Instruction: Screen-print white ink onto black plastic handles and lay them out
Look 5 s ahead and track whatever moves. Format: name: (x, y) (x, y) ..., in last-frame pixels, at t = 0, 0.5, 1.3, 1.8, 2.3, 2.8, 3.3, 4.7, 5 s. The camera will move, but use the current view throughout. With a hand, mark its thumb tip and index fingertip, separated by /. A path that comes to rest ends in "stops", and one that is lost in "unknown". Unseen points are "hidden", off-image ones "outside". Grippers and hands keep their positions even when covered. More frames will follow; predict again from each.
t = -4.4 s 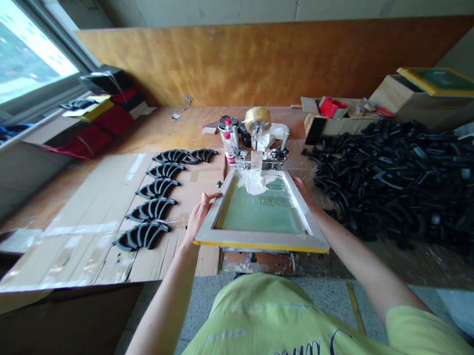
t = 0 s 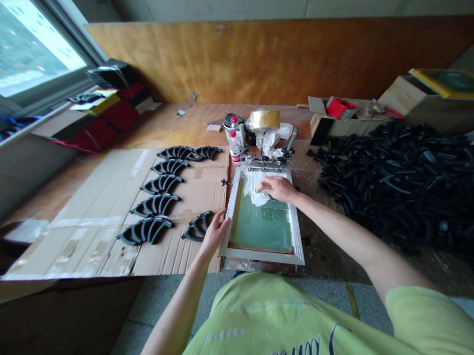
screen-printing frame with yellow edge: (262, 216) (279, 163) (267, 164) (267, 164) (264, 196) (262, 215) (262, 215) (285, 164) (285, 164)
small ink-covered squeegee: (261, 187) hidden hidden hidden (264, 185) (260, 195) (260, 198) hidden hidden
black plastic handle: hidden (267, 198) (186, 250) (187, 247) (188, 241) stops
black plastic handle: hidden hidden (335, 227) (265, 197) hidden hidden hidden (182, 253) (181, 243)
left hand: (230, 218)/(226, 211) (207, 165)/(223, 163) (189, 249)/(197, 253) (214, 186)/(218, 191) unknown
right hand: (262, 191)/(258, 186) (287, 183)/(286, 177) (342, 222)/(333, 221) (268, 200)/(264, 198) (295, 182)/(292, 173) (267, 195)/(264, 196) (262, 198)/(260, 197) (331, 225)/(338, 233) (285, 201)/(281, 194)

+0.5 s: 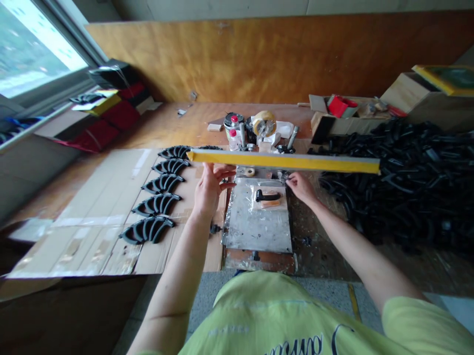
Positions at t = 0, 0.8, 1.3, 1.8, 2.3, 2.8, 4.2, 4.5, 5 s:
screen-printing frame with yellow edge: (280, 161) (268, 162) (268, 162) (264, 194) (263, 213) (262, 214) (285, 163) stops
small ink-covered squeegee: hidden hidden hidden (265, 183) (261, 194) (261, 196) hidden hidden hidden
black plastic handle: (267, 196) (187, 247) (188, 244) (189, 239) (189, 239) (189, 239) (189, 239) (189, 239) hidden
black plastic handle: hidden (336, 225) (266, 195) hidden hidden hidden (184, 250) (182, 241) hidden
black plastic handle: hidden hidden hidden hidden hidden hidden hidden (283, 194) (266, 196)
left hand: (207, 164)/(223, 162) (190, 247)/(198, 251) (214, 185)/(218, 189) unknown
right hand: (288, 181)/(287, 176) (343, 221)/(334, 220) (269, 199)/(265, 197) (296, 181)/(293, 172) (268, 193)/(264, 194) (263, 197)/(261, 195) (332, 224)/(339, 231) (286, 199)/(282, 193) (237, 213)/(232, 209)

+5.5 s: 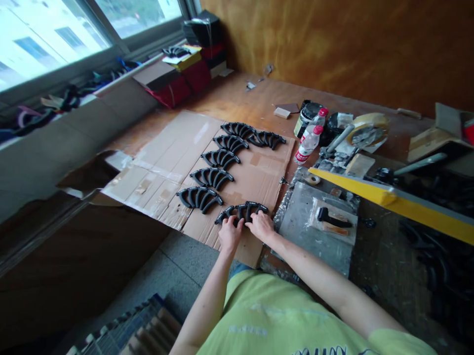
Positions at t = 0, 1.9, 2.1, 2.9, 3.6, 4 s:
screen-printing frame with yellow edge: (396, 200) (432, 226) (360, 247) (326, 241) (343, 252) (467, 231)
small ink-covered squeegee: hidden hidden (378, 218) (374, 239) (465, 262) (465, 262)
nested bunch of black plastic handles: (241, 211) (346, 196) stops
left hand: (242, 220)/(237, 218) (337, 175)/(338, 175) (312, 206)/(313, 207) (291, 229)/(286, 217) (303, 235)/(291, 216) (340, 182)/(333, 175)
right hand: (246, 223)/(252, 219) (331, 239)/(327, 228) (403, 234)/(391, 226) (342, 224)/(333, 220) (348, 204)/(349, 185) (361, 224)/(361, 217)

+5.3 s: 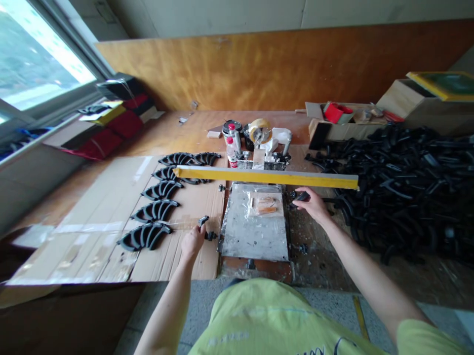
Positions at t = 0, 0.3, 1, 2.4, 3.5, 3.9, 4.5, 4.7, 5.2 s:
screen-printing frame with yellow edge: (265, 177) (265, 177) (260, 207) (261, 219) (281, 173) (277, 172) (261, 220) stops
small ink-covered squeegee: (247, 192) (247, 192) (247, 192) (247, 192) (247, 192) (247, 192) (247, 192) (247, 192) (246, 205)
black plastic handle: (301, 197) (263, 202) hidden hidden hidden (196, 226) stops
black plastic handle: hidden hidden hidden hidden (318, 211) (261, 202) hidden hidden hidden
right hand: (294, 202)/(295, 191) (269, 205)/(265, 203) (288, 191)/(285, 186) (266, 167)/(265, 155) (320, 216)/(321, 214) (264, 206)/(259, 205) (289, 194)/(287, 190) (275, 178)/(272, 166) (263, 203)/(262, 205)

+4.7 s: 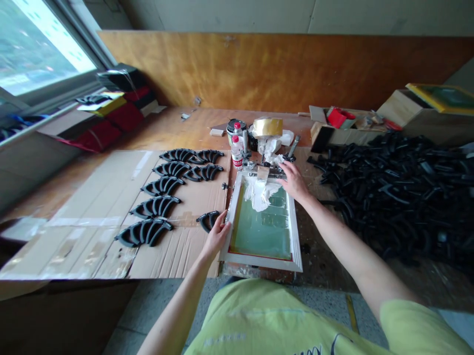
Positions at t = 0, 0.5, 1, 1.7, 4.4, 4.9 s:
screen-printing frame with yellow edge: (262, 221) (262, 221) (262, 222) (273, 180) (267, 211) (261, 221)
small ink-covered squeegee: (264, 193) (263, 203) (264, 190) (264, 190) (264, 190) (261, 186)
black plastic handle: hidden hidden hidden (255, 207) hidden (198, 228)
left hand: (231, 223)/(226, 213) (231, 223)/(228, 216) (230, 220)/(226, 212) (255, 210)/(261, 215) (218, 197)/(227, 198) (232, 223)/(229, 214)
right hand: (281, 178)/(278, 167) (269, 203)/(268, 204) (264, 184)/(259, 171) (263, 214)/(261, 212) unknown

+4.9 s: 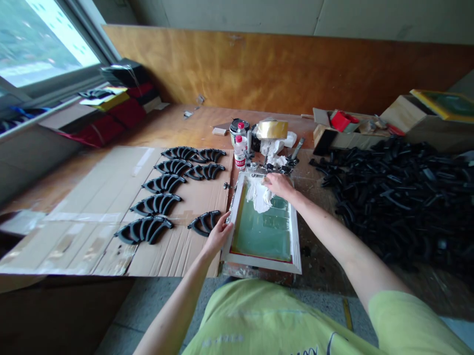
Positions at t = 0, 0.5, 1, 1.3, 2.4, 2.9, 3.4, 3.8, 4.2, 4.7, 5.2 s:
screen-printing frame with yellow edge: (263, 223) (263, 221) (264, 224) (280, 194) (286, 176) (286, 176) (272, 216) (263, 223) (264, 222) (268, 221) (287, 173)
small ink-covered squeegee: (265, 187) (265, 205) (270, 192) (270, 192) (270, 192) (270, 192) (270, 192) (265, 187) (263, 200) (268, 192) hidden
black plastic handle: hidden hidden hidden hidden (335, 208) (270, 205) hidden hidden hidden hidden (268, 202)
left hand: (233, 223)/(230, 214) (234, 223)/(232, 215) (233, 221)/(230, 212) (224, 179)/(231, 175) (197, 232)/(200, 246) (218, 184)/(221, 187) (220, 201)/(231, 202) (233, 224)/(231, 215) (233, 224)/(230, 215) (222, 207)/(230, 205) (243, 195)/(250, 196)
right hand: (266, 185)/(267, 182) (268, 206)/(268, 208) (264, 187)/(259, 175) (298, 178)/(298, 176) (338, 212)/(334, 212) (269, 207)/(266, 203) (299, 191)/(296, 188) (263, 188)/(262, 186) (269, 202)/(266, 205) (277, 168)/(277, 154) (270, 210)/(270, 206)

